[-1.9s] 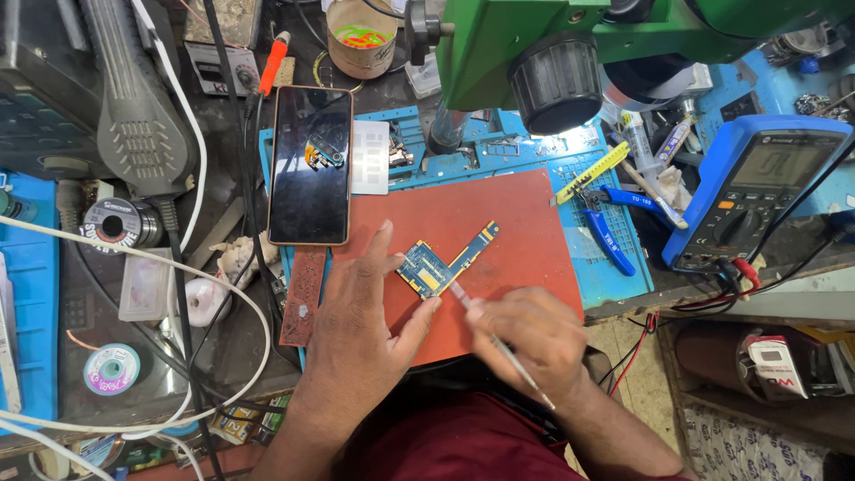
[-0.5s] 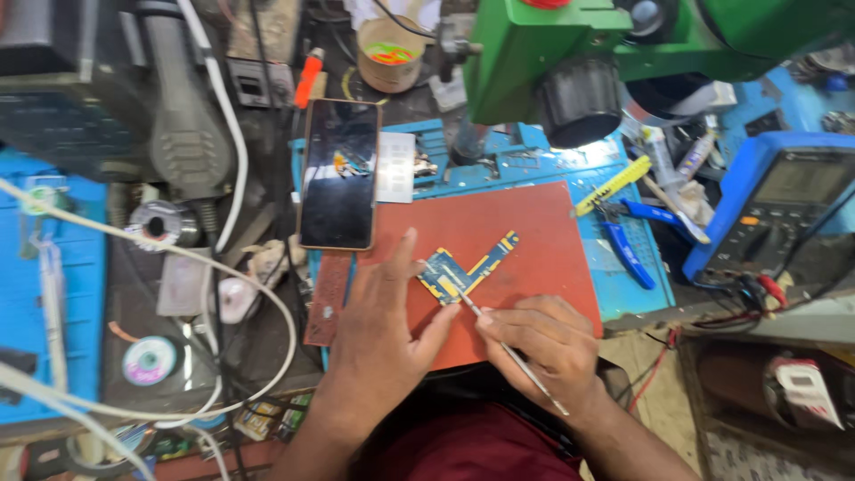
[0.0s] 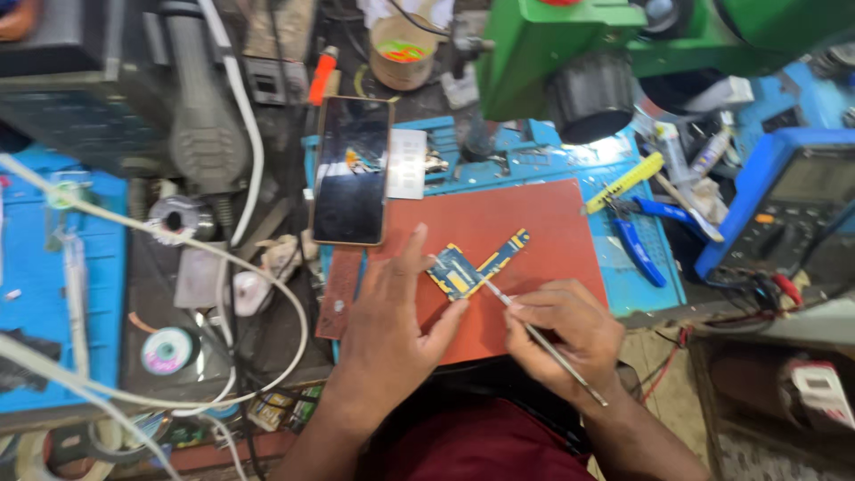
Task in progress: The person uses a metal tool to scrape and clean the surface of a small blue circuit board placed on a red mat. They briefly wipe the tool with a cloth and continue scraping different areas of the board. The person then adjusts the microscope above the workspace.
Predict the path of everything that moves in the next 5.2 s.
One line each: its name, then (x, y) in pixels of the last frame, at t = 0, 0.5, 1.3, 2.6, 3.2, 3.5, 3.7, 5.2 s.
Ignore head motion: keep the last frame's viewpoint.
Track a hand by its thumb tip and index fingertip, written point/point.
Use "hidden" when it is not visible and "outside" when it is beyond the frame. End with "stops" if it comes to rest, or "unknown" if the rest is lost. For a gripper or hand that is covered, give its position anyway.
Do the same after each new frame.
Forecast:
metal tweezers: (544, 341) (524, 352) (521, 339) (511, 349) (516, 342) (506, 341) (505, 342) (512, 339)
right hand: (509, 317)/(519, 310) (494, 323)/(501, 317) (492, 320)/(499, 311) (486, 322)/(494, 314) (488, 316)/(490, 304) stops

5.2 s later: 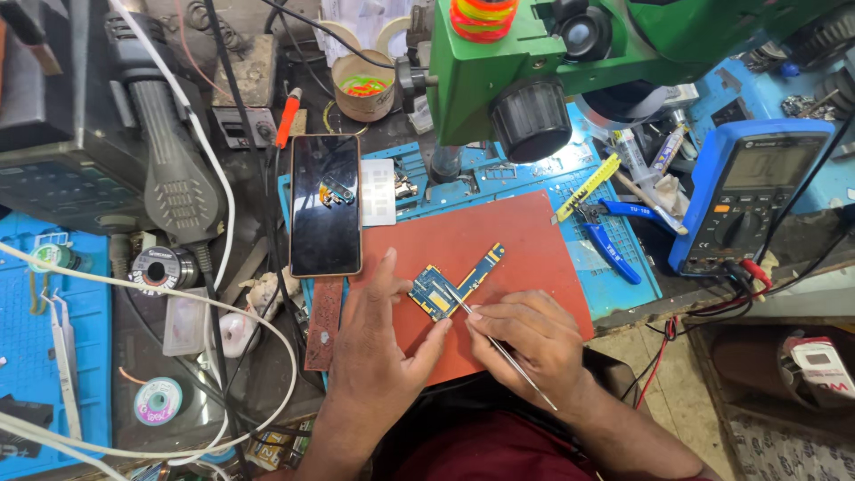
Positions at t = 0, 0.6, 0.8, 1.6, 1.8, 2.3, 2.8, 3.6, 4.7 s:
right hand: (472, 332)/(478, 321) (470, 330)/(472, 318) (471, 331)/(474, 321) (469, 330)/(472, 321) (468, 331)/(470, 320) (466, 331)/(465, 319) (467, 325)/(465, 308) (471, 325)/(466, 306) (460, 324)/(456, 304)

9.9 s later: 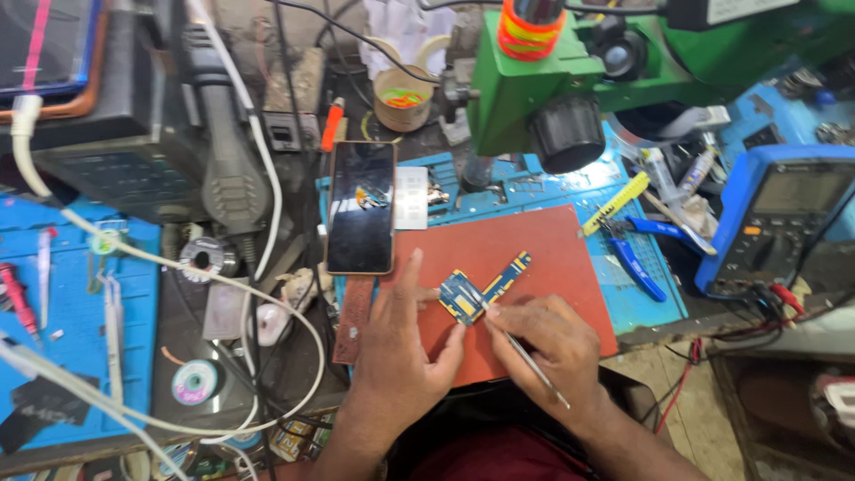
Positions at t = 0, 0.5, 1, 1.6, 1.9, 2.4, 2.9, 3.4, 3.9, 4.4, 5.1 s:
metal tweezers: (520, 351) (512, 362) (515, 356) (514, 360) (510, 366) (514, 369) (520, 366) (520, 372) (526, 366) (519, 379) (527, 375)
right hand: (492, 332)/(491, 315) (492, 331)/(490, 317) (487, 336)/(486, 318) (488, 336)/(487, 319) (487, 346)/(484, 327) (491, 339)/(491, 327) (492, 343)/(495, 332) (497, 347)/(499, 334) (498, 349)/(501, 338) (497, 352)/(503, 345) (499, 357)/(503, 343)

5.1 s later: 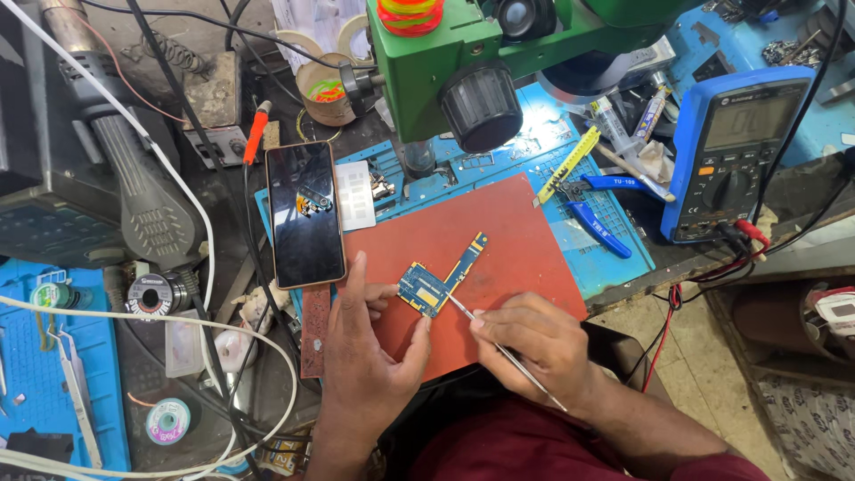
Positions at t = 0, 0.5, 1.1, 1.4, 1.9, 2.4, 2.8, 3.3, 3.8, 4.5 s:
metal tweezers: (506, 353) (505, 357) (590, 339) (666, 334) (774, 361) (746, 242) (791, 221) (807, 340) (574, 363) (491, 412)
stained beige cloth: hidden hidden (761, 228) (761, 228) (761, 228) (734, 218) (769, 178) (756, 335) (500, 442) (421, 381)
left hand: (426, 325)/(361, 254) (424, 323)/(358, 254) (391, 325)/(342, 273) (461, 313)/(458, 301) (611, 150)/(605, 132) (598, 289)/(582, 267) (608, 309)/(606, 277) (696, 332)/(708, 285) (475, 408)/(480, 399) (387, 372)/(403, 354)
right hand: (477, 339)/(477, 325) (479, 337)/(477, 327) (561, 317)/(579, 309) (640, 306)/(668, 302) (756, 335)/(762, 321) (706, 223)/(746, 222) (768, 192)/(794, 199) (725, 310)/(778, 324) (537, 394)/(555, 372) (475, 416)/(471, 390)

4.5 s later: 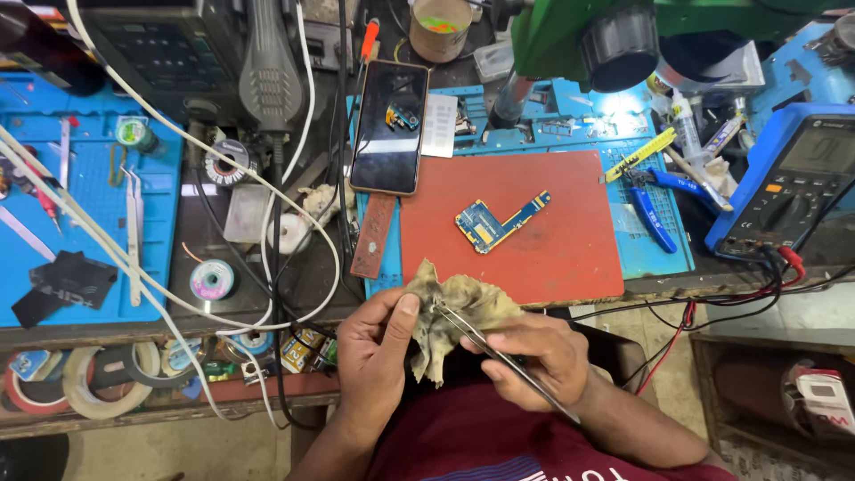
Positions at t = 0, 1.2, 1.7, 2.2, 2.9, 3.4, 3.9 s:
metal tweezers: (505, 361) hidden (561, 390) (525, 373) (531, 371) (552, 352) (587, 360)
stained beige cloth: (452, 313) (484, 377) (469, 375) (479, 350) (469, 362) (495, 362) (485, 339)
left hand: (412, 304)/(428, 294) (461, 388)/(459, 376) (448, 387)/(440, 376) (484, 368)/(466, 334) (465, 362)/(448, 326) (487, 358)/(478, 318) (473, 344)/(461, 305)
right hand: (486, 363)/(494, 335) (507, 399)/(499, 388) (554, 397)/(558, 380) (511, 371)/(522, 361) (519, 375)/(516, 367) (539, 349)/(533, 343) (568, 356)/(567, 344)

